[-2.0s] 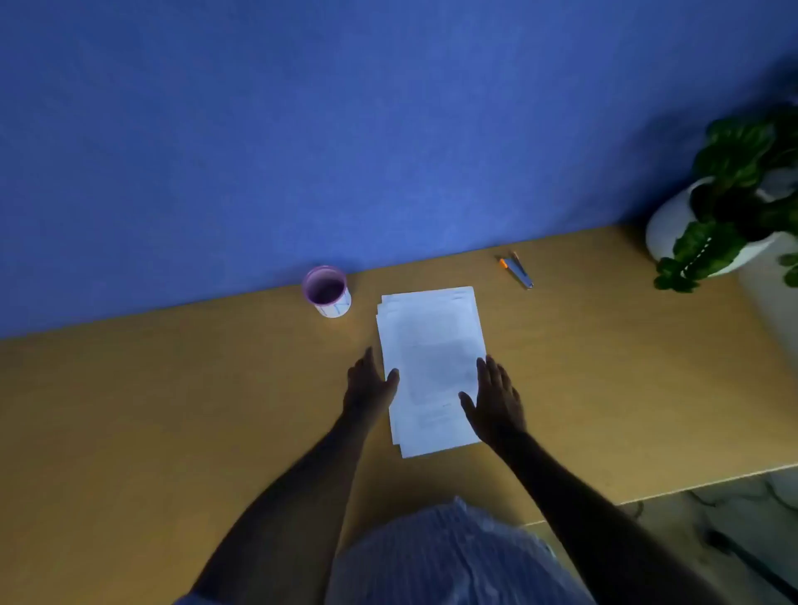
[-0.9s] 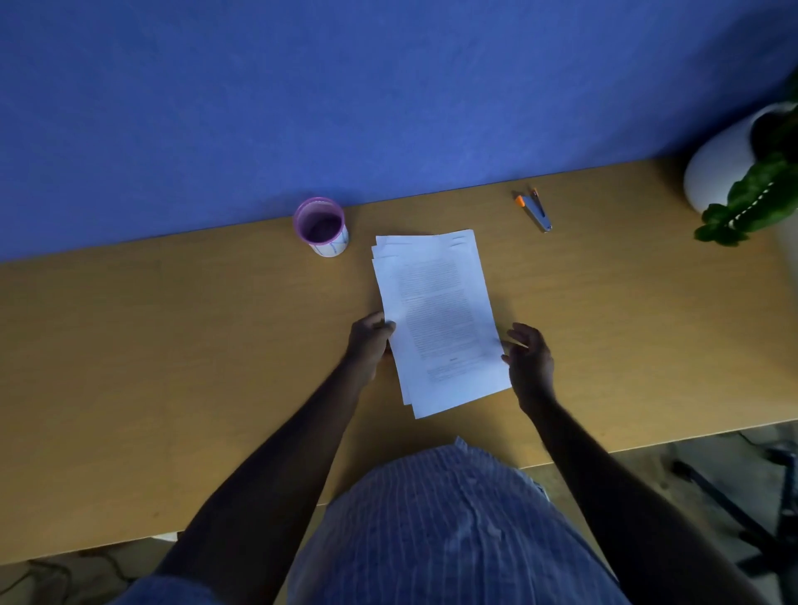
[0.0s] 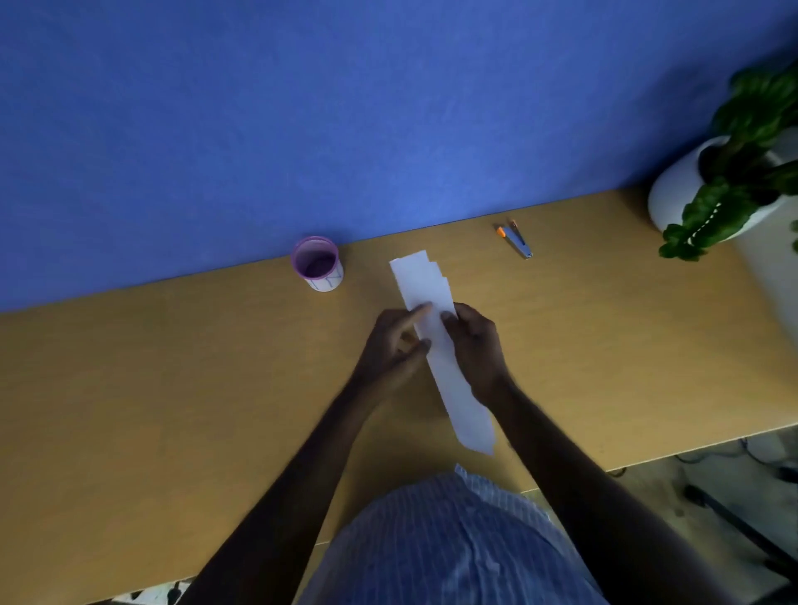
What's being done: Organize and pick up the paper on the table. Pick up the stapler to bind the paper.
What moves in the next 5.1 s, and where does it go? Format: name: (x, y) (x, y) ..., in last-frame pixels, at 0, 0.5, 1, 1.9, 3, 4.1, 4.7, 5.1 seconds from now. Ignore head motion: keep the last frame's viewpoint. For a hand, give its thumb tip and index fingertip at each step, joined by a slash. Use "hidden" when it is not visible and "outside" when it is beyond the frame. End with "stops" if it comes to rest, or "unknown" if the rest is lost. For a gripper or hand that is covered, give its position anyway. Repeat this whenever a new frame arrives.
stack of white printed paper: (443, 349) (423, 365) (459, 366) (465, 364) (477, 364) stops
blue and orange stapler: (514, 240) (514, 240) (514, 240) (497, 255) (454, 355) (445, 346) stops
left hand: (425, 344)/(423, 302) (418, 290)/(412, 275) (422, 312)/(417, 316) (412, 329)/(411, 330) (421, 342)/(421, 338) stops
right hand: (449, 318)/(437, 327) (444, 309)/(439, 308) (494, 281)/(503, 271) (508, 253)/(504, 254) (446, 343)/(438, 330) (434, 348)/(442, 340) stops

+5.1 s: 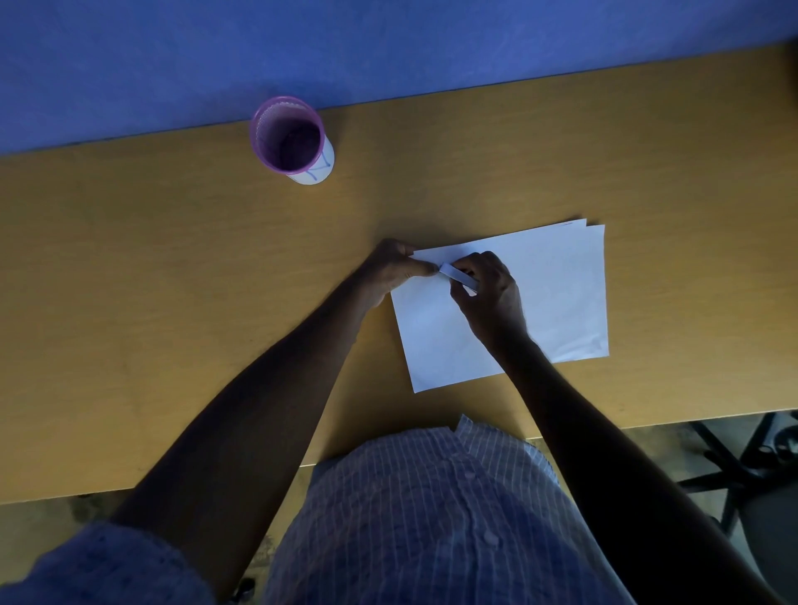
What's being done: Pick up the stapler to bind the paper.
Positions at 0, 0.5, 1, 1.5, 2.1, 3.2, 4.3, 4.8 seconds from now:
blue and orange stapler: (464, 279) (465, 277) (468, 269) (472, 270) (463, 282) (462, 276) (460, 277) (454, 293)
right hand: (456, 281)/(463, 268) (454, 279)/(461, 268) (450, 266)/(451, 264) (459, 268)/(462, 266) (456, 283)/(463, 274) (453, 284)/(453, 273) (452, 280)/(455, 272) (444, 295)/(449, 286)

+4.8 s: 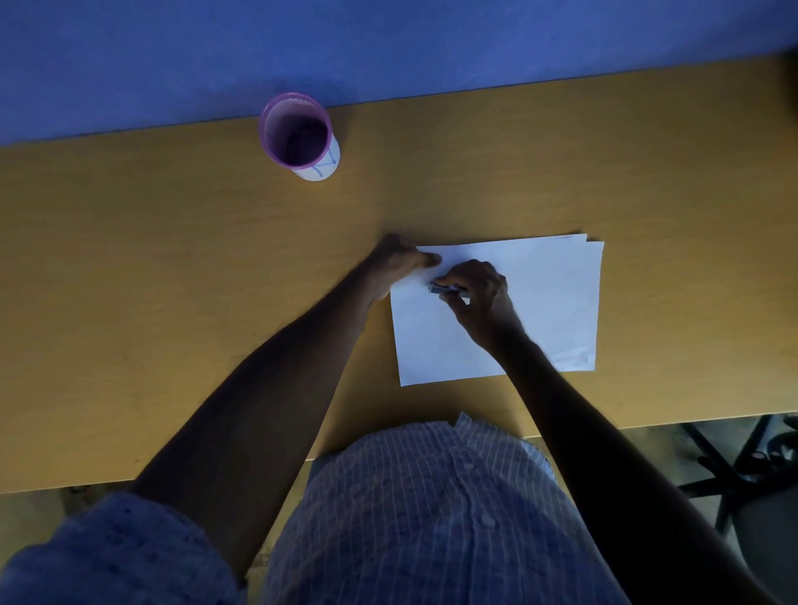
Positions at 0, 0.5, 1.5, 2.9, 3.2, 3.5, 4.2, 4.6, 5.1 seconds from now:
blue and orange stapler: (455, 291) (466, 275) (466, 271) (514, 191) (509, 189) (508, 187) (465, 281) stops
right hand: (445, 292)/(449, 284) (457, 281)/(458, 272) (454, 280)/(457, 266) (512, 200)/(504, 181) (512, 199)/(502, 178) (511, 197)/(503, 174) (458, 286)/(458, 276) stops

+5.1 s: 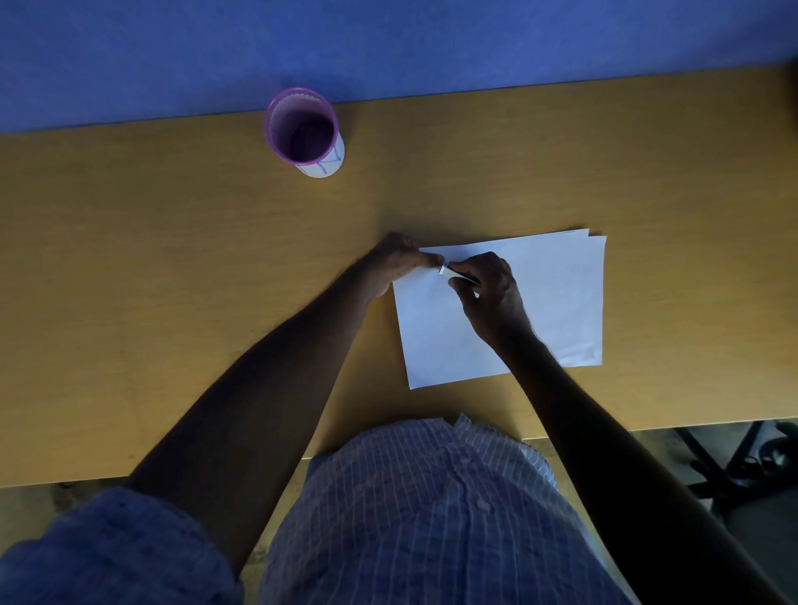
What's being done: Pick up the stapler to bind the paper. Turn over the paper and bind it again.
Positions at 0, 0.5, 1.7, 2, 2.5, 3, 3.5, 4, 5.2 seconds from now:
stack of white printed paper: (500, 307) (500, 307) (498, 312) (499, 312) (497, 313) (498, 311) (501, 311) (499, 326) (446, 316)
blue and orange stapler: (465, 278) (465, 276) (467, 277) (463, 279) (482, 281) (535, 186) (551, 195) stops
left hand: (444, 263)/(438, 257) (443, 266)/(439, 261) (444, 270)/(436, 258) (443, 272)/(437, 258) (446, 264)/(441, 255) (439, 273)/(438, 260) (439, 274)/(438, 260) (447, 243)/(435, 205) (402, 249)/(404, 257)
right hand: (458, 281)/(460, 271) (458, 281)/(457, 269) (456, 282)/(456, 273) (455, 284)/(455, 275) (477, 279)/(477, 264) (532, 191)/(528, 180) (496, 235)/(486, 205) (484, 264)/(479, 254) (575, 250)/(586, 219)

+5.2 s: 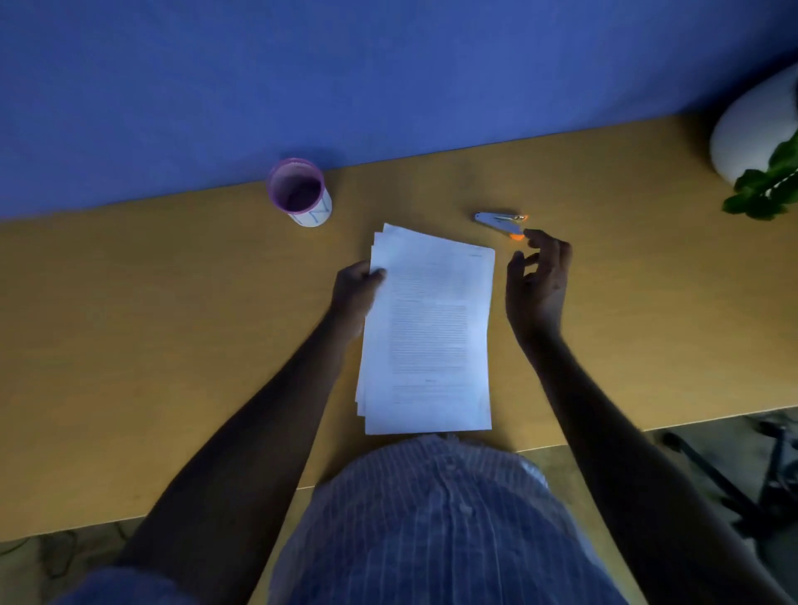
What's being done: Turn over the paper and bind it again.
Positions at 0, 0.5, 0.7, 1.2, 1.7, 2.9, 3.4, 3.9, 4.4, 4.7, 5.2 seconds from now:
stack of white printed paper: (426, 332) (442, 318) stops
blue and orange stapler: (501, 223) (493, 219) (494, 217) (424, 290) (417, 289) (415, 282) (417, 281) (416, 279) (417, 278) (417, 278) (436, 289)
left hand: (383, 276)/(386, 283) (397, 279)/(400, 277) (398, 279)/(401, 278) (398, 276)/(405, 274) (398, 276)/(404, 276) (398, 278)/(403, 280) (400, 276)/(404, 277) (402, 280)/(403, 281) (403, 280)/(405, 280) (401, 280)/(402, 278) (399, 276)/(399, 292)
right hand: (523, 260)/(528, 235) (506, 225)/(505, 216) (495, 230)/(493, 221) (416, 290)/(423, 283) (412, 289)/(420, 286) (410, 277)/(415, 275) (408, 277)/(412, 269) (403, 270)/(410, 267) (409, 269)/(413, 268) (410, 271)/(412, 268) (422, 270)/(418, 279)

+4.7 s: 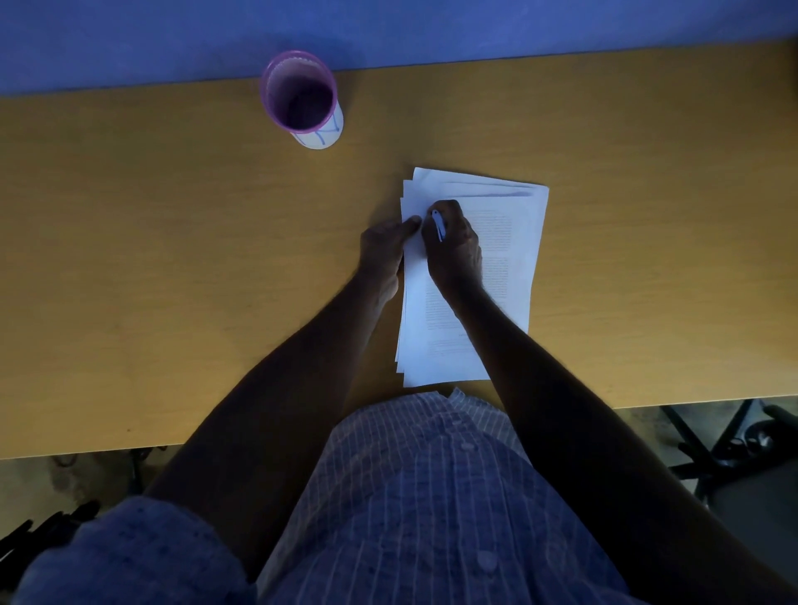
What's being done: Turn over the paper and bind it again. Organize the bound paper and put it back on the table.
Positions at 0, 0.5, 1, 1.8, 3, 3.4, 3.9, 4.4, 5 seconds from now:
blue and orange stapler: (439, 227) (461, 243) (479, 234) (568, 128) (579, 138) stops
left hand: (420, 226)/(421, 225) (418, 222)/(415, 239) (410, 243)/(398, 210) (419, 259)/(398, 212) (421, 258)/(399, 211) (415, 260)/(395, 211) (410, 254)/(380, 213) (438, 240)/(381, 211) (432, 243)/(407, 237)
right hand: (432, 218)/(434, 214) (447, 220)/(441, 229) (464, 224)/(462, 217) (572, 139)/(570, 117) (421, 168)/(422, 170) (312, 74)/(313, 71) (488, 237)/(508, 214) (503, 268)/(533, 257) (504, 268)/(530, 255)

